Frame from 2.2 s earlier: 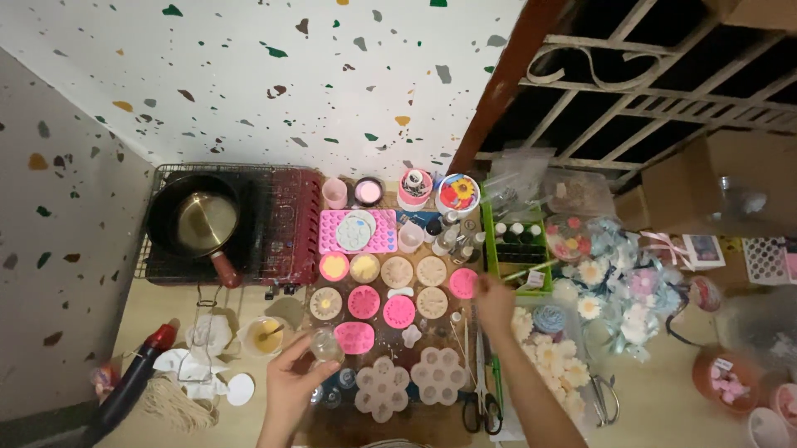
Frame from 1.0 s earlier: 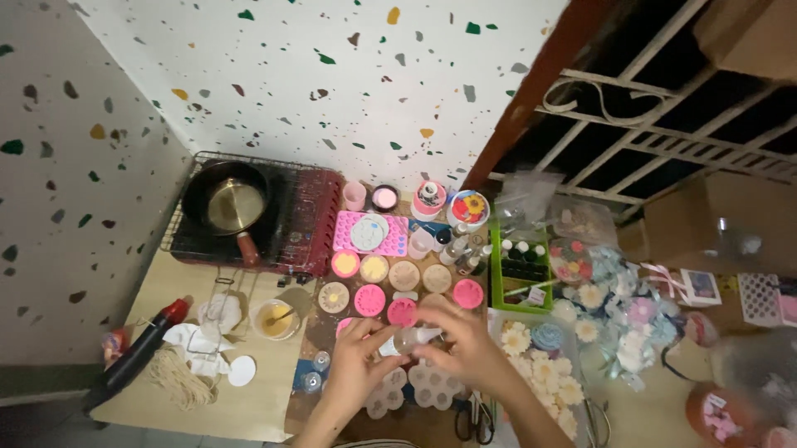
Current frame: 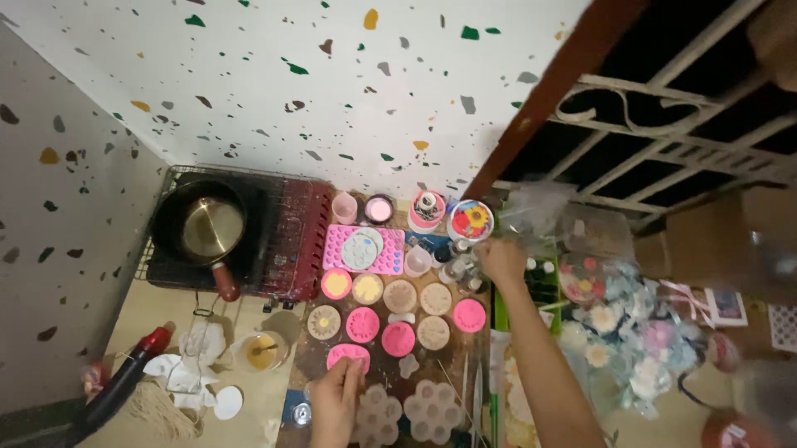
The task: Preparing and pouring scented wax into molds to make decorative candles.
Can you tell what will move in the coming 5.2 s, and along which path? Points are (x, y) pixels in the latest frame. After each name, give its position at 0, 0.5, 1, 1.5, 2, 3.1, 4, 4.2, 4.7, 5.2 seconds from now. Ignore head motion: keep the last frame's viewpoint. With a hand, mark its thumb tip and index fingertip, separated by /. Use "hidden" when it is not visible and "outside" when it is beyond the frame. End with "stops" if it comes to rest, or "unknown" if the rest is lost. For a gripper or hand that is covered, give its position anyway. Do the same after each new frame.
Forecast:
thin stirring stick: (267, 347) (267, 347) (267, 347) (254, 348) (241, 343) (229, 358) hidden hidden hidden (239, 357)
left hand: (358, 363)/(359, 378) (359, 355)/(361, 361) (313, 378)/(339, 372) (232, 393)/(229, 377) (246, 370)/(237, 332) (245, 369)/(247, 330) (253, 366)/(253, 329) (249, 369)/(249, 329) (254, 369)/(250, 327) (246, 366)/(249, 326)
right hand: (480, 246)/(485, 246) (478, 254)/(482, 242) (337, 397)/(332, 373) (262, 345)/(264, 336) (253, 352)/(254, 344) (235, 364)/(247, 356) (254, 358)/(263, 353) stops

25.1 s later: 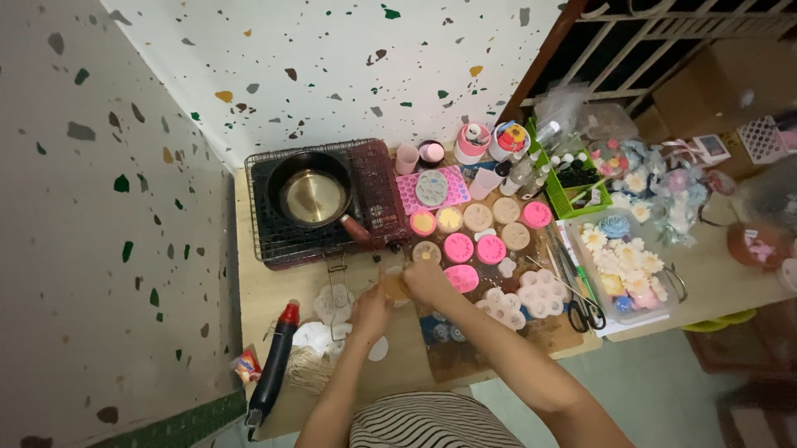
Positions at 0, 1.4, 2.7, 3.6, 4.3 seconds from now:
small translucent measuring cup: (484, 183) (492, 181) (408, 328) stops
left hand: (391, 300)/(378, 266) (413, 331)/(401, 308) (395, 327)/(380, 302) (385, 290)/(387, 293) (385, 294)/(369, 273)
right hand: (401, 286)/(407, 282) (492, 194)/(491, 186) (407, 280)/(409, 271) (401, 285)/(406, 282) (404, 287)/(406, 283)

